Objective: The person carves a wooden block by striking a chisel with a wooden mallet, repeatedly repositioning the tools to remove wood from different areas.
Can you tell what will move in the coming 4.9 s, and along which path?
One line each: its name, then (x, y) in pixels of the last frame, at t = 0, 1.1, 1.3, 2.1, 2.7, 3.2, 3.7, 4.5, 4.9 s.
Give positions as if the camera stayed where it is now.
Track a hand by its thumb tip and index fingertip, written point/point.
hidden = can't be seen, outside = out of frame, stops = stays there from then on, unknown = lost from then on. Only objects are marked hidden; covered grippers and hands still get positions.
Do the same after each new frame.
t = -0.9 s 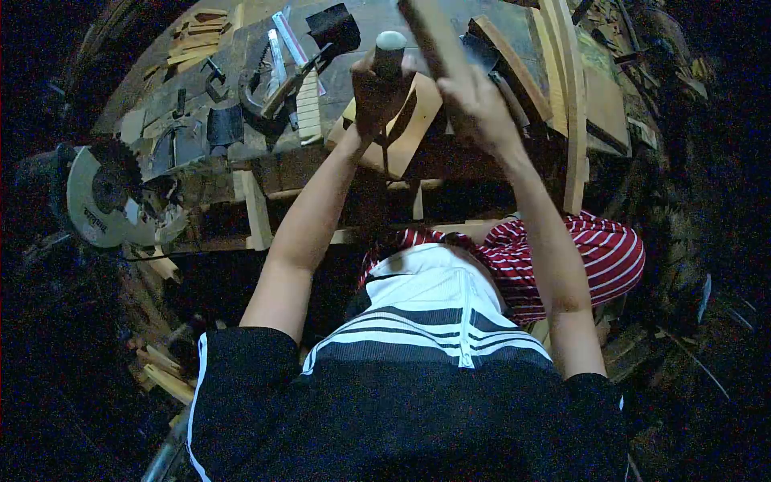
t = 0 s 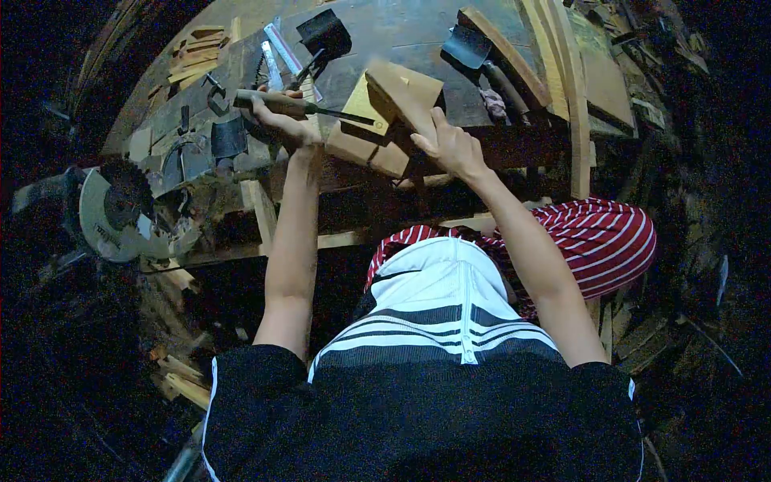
wooden-handled chisel: (301, 107) (307, 132) (309, 132) (306, 132) (304, 126) (310, 115) (322, 116) (336, 124) (300, 135)
wooden club mallet: (407, 102) (407, 104) (407, 104) (407, 103) (407, 104) (408, 106) (369, 29) (369, 58) (406, 105)
left hand: (249, 99)/(263, 89) (262, 106)/(272, 120) (258, 109)/(277, 125) (259, 108)/(273, 123) (282, 88)/(289, 101) (281, 78)/(296, 93) (310, 107)/(310, 96) (307, 126)/(319, 130) (266, 118)/(292, 132)
right hand: (415, 136)/(437, 116) (415, 138)/(438, 119) (414, 139)/(436, 117) (415, 139)/(437, 118) (415, 140)/(438, 121) (415, 142)/(438, 120) (387, 90)/(403, 57) (385, 117)/(403, 73) (413, 144)/(433, 122)

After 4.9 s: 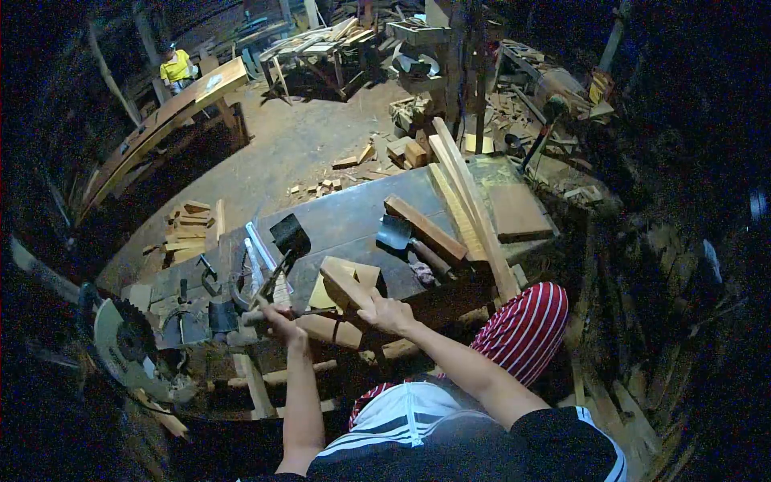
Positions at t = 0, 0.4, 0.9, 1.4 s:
wooden-handled chisel: (279, 315) (277, 327) (303, 302) (317, 307)
left hand: (256, 301)/(274, 312) (252, 311)/(269, 313) (282, 280)/(296, 285) (282, 283)/(302, 291)

